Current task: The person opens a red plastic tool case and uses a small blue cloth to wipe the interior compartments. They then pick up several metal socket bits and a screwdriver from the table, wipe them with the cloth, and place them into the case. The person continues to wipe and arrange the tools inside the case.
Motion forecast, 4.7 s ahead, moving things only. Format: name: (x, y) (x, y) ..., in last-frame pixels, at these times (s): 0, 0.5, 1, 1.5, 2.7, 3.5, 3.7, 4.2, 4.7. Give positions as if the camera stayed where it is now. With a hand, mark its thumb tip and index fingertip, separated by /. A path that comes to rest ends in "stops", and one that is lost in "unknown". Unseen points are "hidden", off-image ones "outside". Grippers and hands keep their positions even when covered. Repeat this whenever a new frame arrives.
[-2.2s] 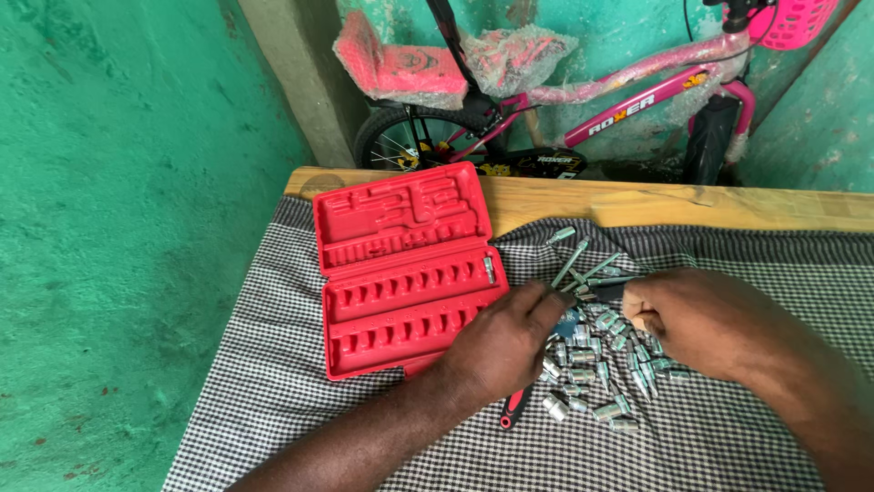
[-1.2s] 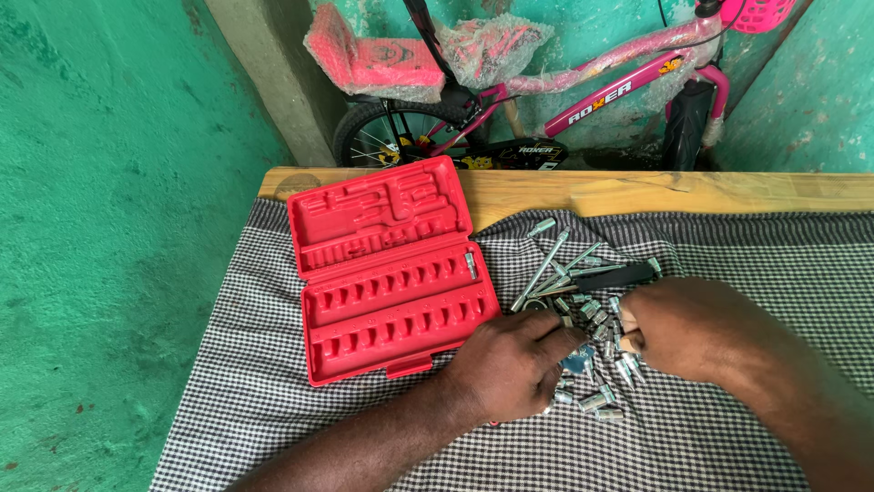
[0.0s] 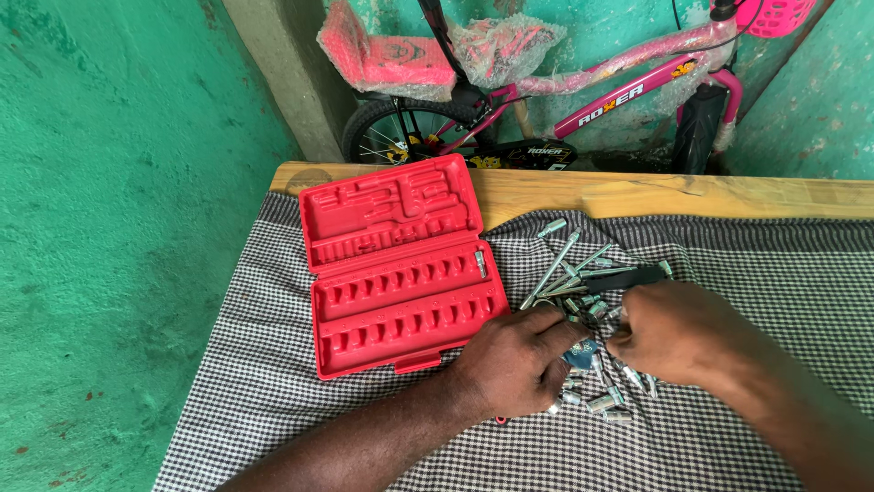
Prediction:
small blue cloth: (582, 354) (545, 285) (527, 299) (524, 303) (533, 281) (540, 281) (547, 283) (554, 316) (541, 324)
left hand: (556, 368)/(586, 330) (542, 300)/(540, 264) (514, 269)/(521, 283) (508, 268)/(512, 278) (523, 267)/(520, 295) (547, 289)/(533, 314) (549, 295)/(543, 324) (561, 310)/(567, 276) (543, 289)/(529, 291)
right hand: (616, 345)/(644, 343) (570, 284)/(567, 316) (548, 303)/(557, 299) (554, 301)/(558, 295) (545, 307)/(549, 299) (554, 303)/(554, 284) (561, 300)/(553, 304) (570, 293)/(555, 313) (559, 304)/(557, 334)

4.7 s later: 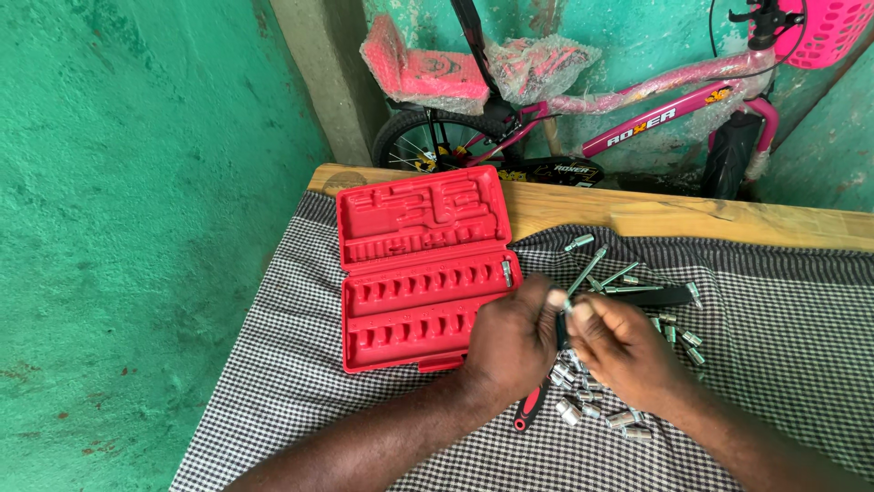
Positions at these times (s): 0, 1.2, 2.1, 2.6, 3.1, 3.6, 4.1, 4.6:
small blue cloth: (561, 331) (562, 343) (563, 340) (562, 346) (562, 351) (557, 356) (465, 287) (473, 295)
metal socket bit: (567, 306) hidden (567, 311) (570, 308) (572, 304) (574, 300) (528, 292) (489, 285)
left hand: (565, 296)/(551, 298) (561, 292)/(551, 318) (562, 292)/(552, 308) (565, 317)/(545, 308) (559, 294)/(549, 316) (572, 313)/(579, 284) (481, 251)/(479, 254) (492, 272)/(477, 269)
right hand: (579, 313)/(575, 343) (583, 321)/(577, 304) (574, 330)/(568, 329) (593, 313)/(577, 336) (573, 315)/(573, 314) (587, 301)/(569, 320) (548, 335)/(525, 284) (519, 353)/(507, 300)

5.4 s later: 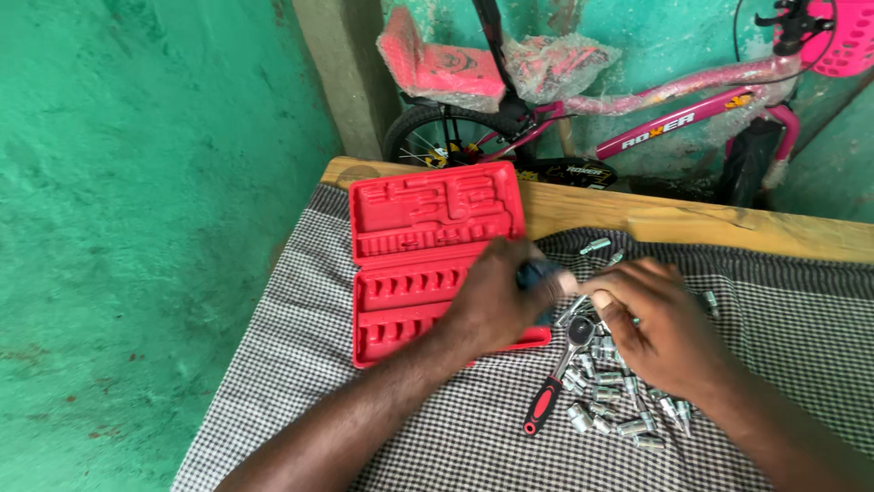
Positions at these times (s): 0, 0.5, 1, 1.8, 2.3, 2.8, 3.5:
small blue cloth: (537, 280) (619, 321) (607, 353) (596, 337) (606, 351) (607, 322) (582, 310)
left hand: (568, 288)/(537, 272) (574, 353)/(624, 305) (604, 363)/(598, 345) (596, 342)/(598, 319) (602, 360)/(605, 332) (597, 325)/(601, 277) (570, 305)/(573, 297)
right hand: (594, 303)/(585, 292) (653, 376)/(673, 375) (653, 364)/(676, 367) (625, 343)/(654, 350) (657, 397)/(684, 385) (630, 328)/(614, 332) (603, 328)/(574, 322)

